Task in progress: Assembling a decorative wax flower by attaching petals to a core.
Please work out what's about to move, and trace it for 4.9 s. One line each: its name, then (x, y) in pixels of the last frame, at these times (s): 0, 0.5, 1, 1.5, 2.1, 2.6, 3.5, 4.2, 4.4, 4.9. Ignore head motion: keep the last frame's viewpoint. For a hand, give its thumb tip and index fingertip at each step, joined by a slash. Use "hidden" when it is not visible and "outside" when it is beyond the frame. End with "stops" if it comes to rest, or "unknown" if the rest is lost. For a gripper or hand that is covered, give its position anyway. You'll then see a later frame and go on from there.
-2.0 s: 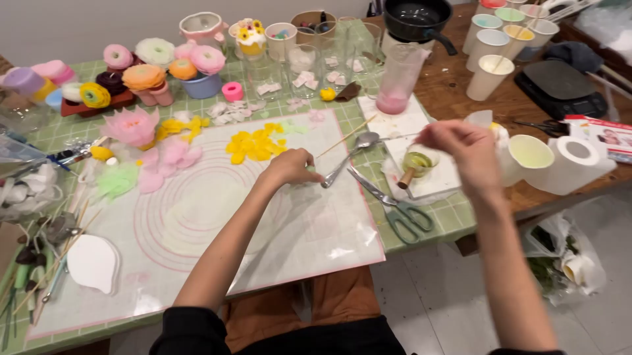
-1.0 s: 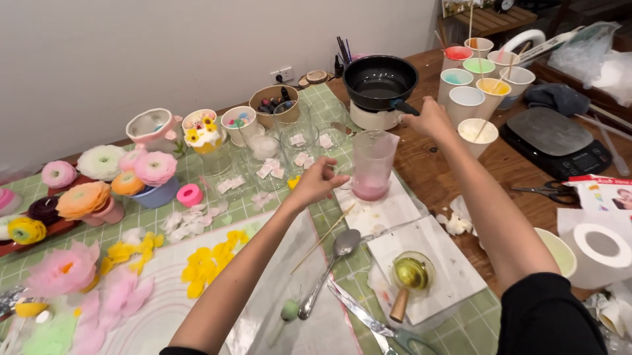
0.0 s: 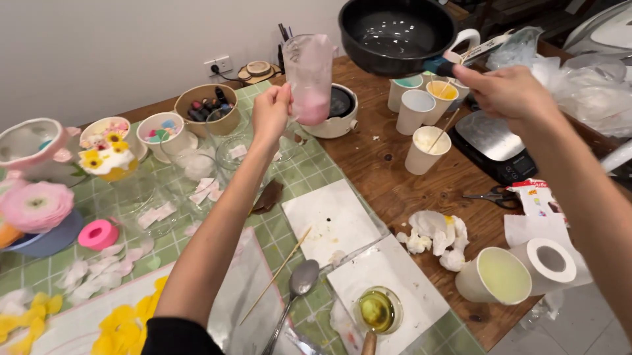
black frying pan with blue-black handle: (397, 32) (422, 72) (364, 138) (344, 212) (356, 220) (348, 221) (353, 194) stops
clear plastic pitcher of pink wax: (309, 80) (312, 71) (332, 75) stops
left hand: (289, 85)/(294, 102) (300, 71)/(303, 85) (270, 54)/(273, 60) (242, 139)/(246, 134) (277, 268)/(274, 262) (273, 253)/(267, 246) (264, 257)/(252, 258) (220, 270)/(212, 272) (222, 272)/(214, 274) (214, 281)/(208, 281)
right hand: (459, 69)/(483, 95) (509, 130)/(519, 158) (462, 192)/(466, 203) (415, 259)/(423, 277) (415, 263)/(441, 289) (409, 266)/(426, 293) (386, 123)/(386, 121) (359, 113)/(361, 114) (359, 117)/(364, 114) (370, 113)/(380, 101)

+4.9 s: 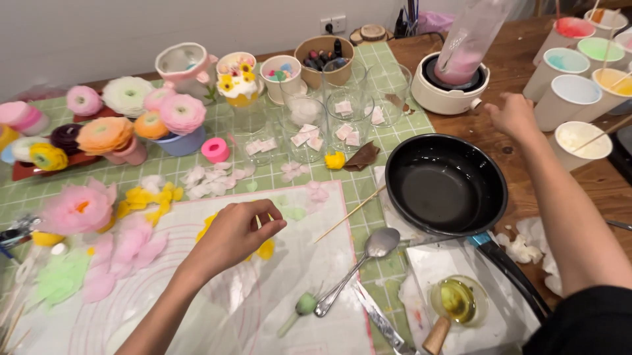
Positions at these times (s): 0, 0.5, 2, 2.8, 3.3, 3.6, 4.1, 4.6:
green wax flower core with stem: (306, 304) (306, 304) (330, 293) (333, 233) (346, 236) (328, 244) (308, 259) (312, 251)
small pale green wax petal: hidden hidden hidden hidden (285, 205) (316, 205) hidden hidden
left hand: (282, 226)/(276, 225) (243, 259)/(241, 254) outside (293, 206)/(295, 202) (283, 203)/(281, 200) (311, 209)/(316, 201) (441, 293)/(446, 290) (438, 278)/(442, 278)
right hand: (486, 105)/(503, 93) (530, 180)/(552, 163) (310, 322)/(286, 316) (330, 252)/(311, 241) (357, 249)/(329, 256) (342, 257)/(319, 252) (321, 262)/(295, 255) (318, 270)/(303, 258)

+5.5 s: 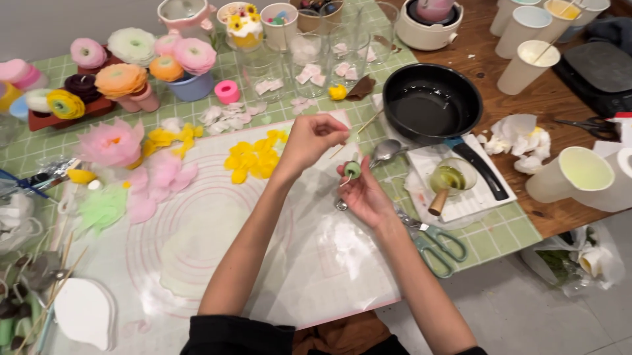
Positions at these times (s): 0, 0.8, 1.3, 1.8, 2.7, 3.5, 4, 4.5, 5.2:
green wax flower core with stem: (352, 171) (351, 171) (350, 174) (357, 171) (360, 164) (359, 161) (366, 163) stops
small pale green wax petal: (349, 139) (347, 166) (348, 170) hidden hidden hidden hidden hidden hidden
left hand: (346, 134)/(346, 132) (343, 166)/(345, 163) (337, 175)/(344, 170) (350, 168)/(360, 158) (359, 173)/(358, 161) (356, 171)/(353, 160) (361, 173)/(363, 160) (368, 171)/(365, 151) (367, 173)/(365, 146)
right hand: (370, 159)/(348, 165) (366, 159)/(354, 166) (365, 159)/(351, 167) (368, 160)/(356, 160) (372, 156)/(360, 153) (369, 156)/(359, 148) (375, 156)/(366, 149) (384, 150)/(358, 151) (382, 154)/(358, 154)

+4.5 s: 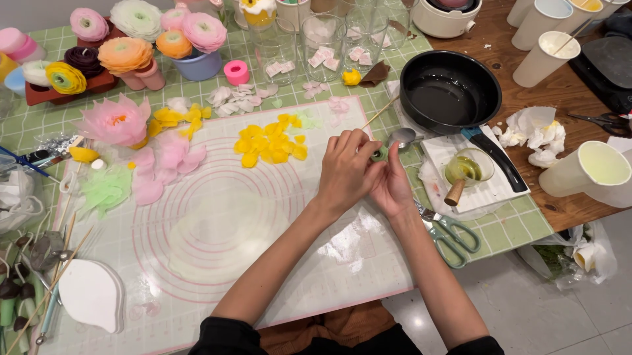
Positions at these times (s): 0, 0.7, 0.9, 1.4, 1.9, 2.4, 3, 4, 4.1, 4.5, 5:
green wax flower core with stem: (380, 154) (379, 154) (376, 156) (374, 160) (376, 158) (368, 160) (370, 160) (365, 161) (365, 162) (368, 161) (371, 159)
small pale green wax petal: hidden hidden hidden hidden hidden hidden (329, 114) (401, 132) (412, 135) (446, 143) (376, 150)
left hand: (382, 166)/(380, 145) (381, 168)/(380, 140) (382, 171)/(383, 142) (380, 173)/(381, 152) (383, 174)/(382, 136) (300, 126)/(303, 111) (328, 115)/(326, 111) (463, 164)/(465, 166) (462, 164)/(464, 166) (443, 139)/(444, 132) (370, 147)/(374, 144)
right hand: (397, 145)/(369, 145) (393, 148)/(370, 148) (391, 147)/(362, 148) (386, 152)/(365, 158) (387, 153)/(371, 145) (383, 154)/(366, 150) (380, 155)/(362, 150) (377, 155)/(363, 152) (376, 156)/(362, 152) (376, 163)/(361, 155) (385, 153)/(375, 153)

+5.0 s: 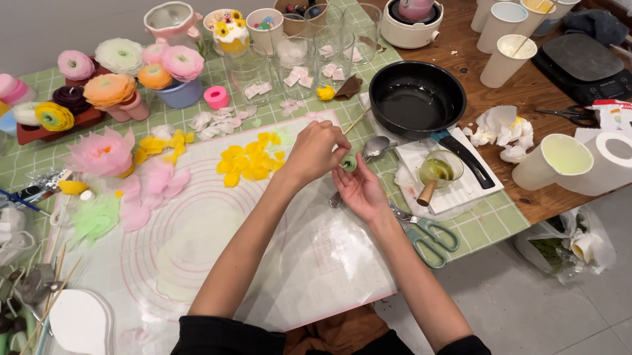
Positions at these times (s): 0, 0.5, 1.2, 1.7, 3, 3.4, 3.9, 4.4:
left hand: (343, 151)/(346, 148) (339, 158)/(346, 158) (345, 156)/(348, 150) (355, 170)/(353, 157) (355, 173)/(350, 162) (358, 177)/(352, 157) (365, 174)/(358, 143) (364, 173)/(359, 152)
right hand: (360, 156)/(350, 156) (360, 155)/(349, 157) (359, 156)/(347, 154) (364, 156)/(354, 151) (361, 157)/(354, 152) (363, 155)/(353, 152) (373, 150)/(348, 150) (366, 152)/(348, 147)

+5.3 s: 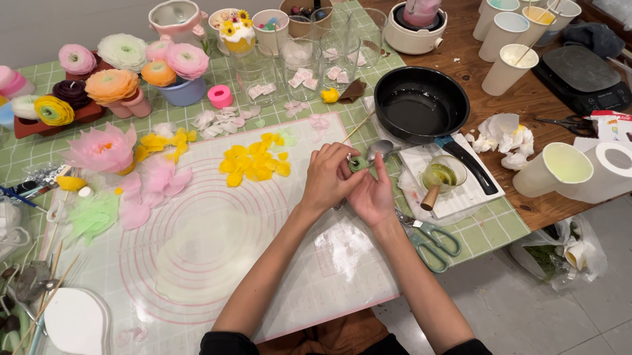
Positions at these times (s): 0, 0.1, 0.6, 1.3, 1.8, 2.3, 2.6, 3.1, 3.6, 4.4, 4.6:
green wax flower core with stem: (357, 164) (358, 165) (364, 168) (356, 167) (351, 170) (346, 169) (347, 169) (344, 161) (354, 166) (350, 170) (350, 173)
small pale green wax petal: (261, 123) (261, 123) (261, 123) (308, 101) (344, 84) (379, 102) (404, 115) (452, 139) (360, 156) (355, 166) (354, 168)
left hand: (366, 173)/(357, 156) (367, 175)/(359, 155) (368, 178)/(364, 160) (259, 124)/(265, 115) (332, 94)/(341, 82) (435, 165)/(440, 163) (441, 165)/(444, 164) (434, 132)/(441, 131) (354, 147)/(357, 146) (342, 165)/(352, 161) (341, 168)/(352, 164)
right hand: (377, 155)/(345, 155) (372, 157)/(349, 155) (372, 162)/(356, 159) (365, 160)/(351, 159) (362, 163)/(349, 162) (358, 164)/(348, 164) (359, 163)/(349, 163) (361, 163)/(345, 164) (369, 158)/(355, 162) (366, 159)/(350, 163) (364, 161)/(351, 164)

